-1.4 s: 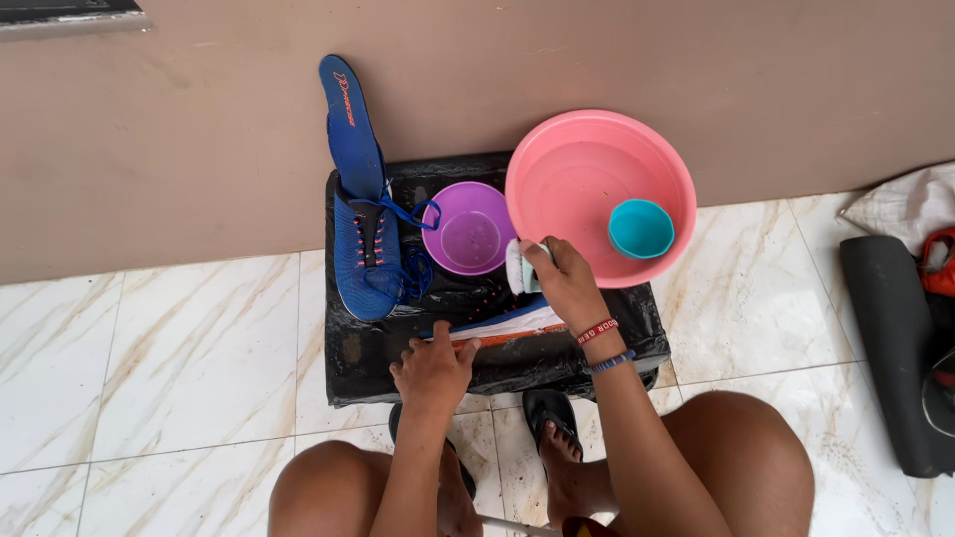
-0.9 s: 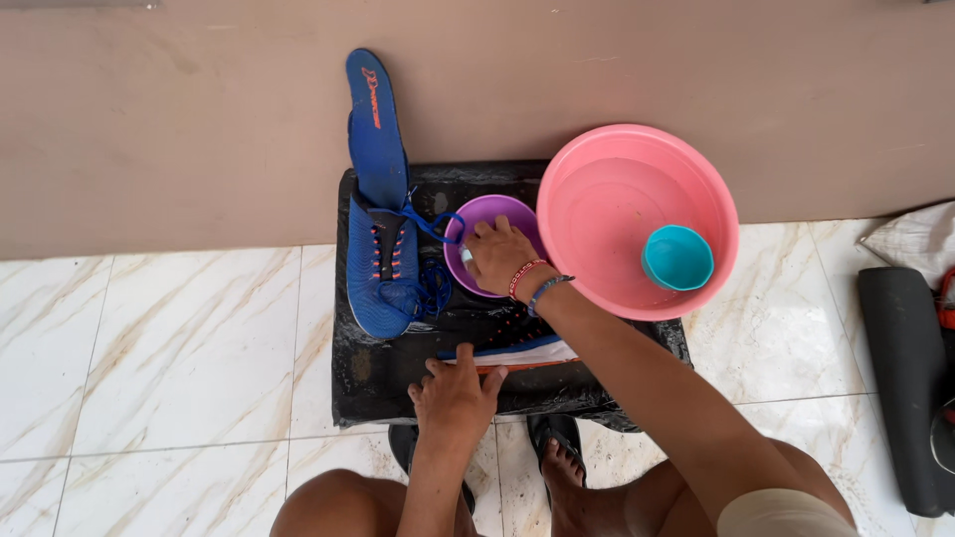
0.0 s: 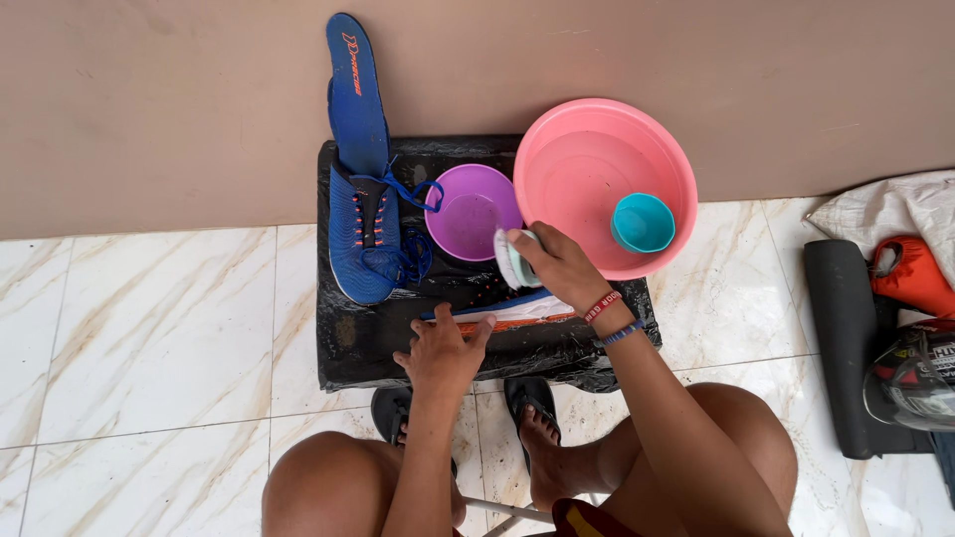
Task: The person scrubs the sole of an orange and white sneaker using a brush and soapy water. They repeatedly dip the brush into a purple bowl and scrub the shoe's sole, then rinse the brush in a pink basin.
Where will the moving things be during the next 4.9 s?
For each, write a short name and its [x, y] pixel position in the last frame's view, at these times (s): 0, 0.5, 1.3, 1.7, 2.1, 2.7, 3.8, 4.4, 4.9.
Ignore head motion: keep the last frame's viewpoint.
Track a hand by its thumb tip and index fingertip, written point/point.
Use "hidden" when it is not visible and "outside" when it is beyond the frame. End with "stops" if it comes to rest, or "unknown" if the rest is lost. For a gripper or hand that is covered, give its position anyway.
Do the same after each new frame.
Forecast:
mint green and white scrub brush: [516, 258] [574, 294] [587, 300] [561, 318] [579, 307] [539, 331] [581, 306] [560, 313] [601, 306]
blue sneaker with orange and white sole: [501, 307] [507, 319] [516, 320] [513, 325] [521, 324] [508, 327] [526, 326] stops
left hand: [488, 314]/[445, 308] [481, 324]/[442, 316] [495, 331]/[447, 316] [497, 336]/[452, 320] [496, 337]/[451, 324] [498, 339]/[452, 326] [496, 337]/[453, 330] [506, 344]/[456, 334] [511, 349]/[432, 329]
right hand: [512, 232]/[520, 253] [569, 273]/[576, 297] [568, 302]/[589, 291] [546, 324]/[563, 308] [562, 314]/[582, 300] [523, 339]/[540, 323] [566, 314]/[587, 302] [546, 319]/[566, 305] [586, 311]/[607, 304]

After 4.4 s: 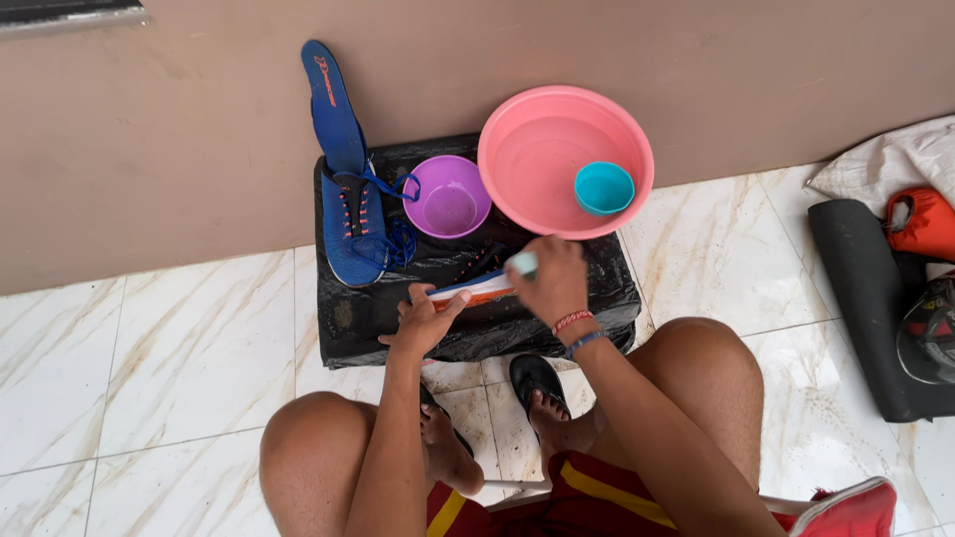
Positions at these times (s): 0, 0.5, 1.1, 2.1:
mint green and white scrub brush: [524, 264] [562, 255] [515, 276] [518, 269]
left hand: [467, 287]/[430, 290] [472, 291]/[410, 290] stops
right hand: [512, 272]/[528, 257] [549, 261]/[568, 252] [500, 284]/[514, 270] [502, 271]/[515, 267]

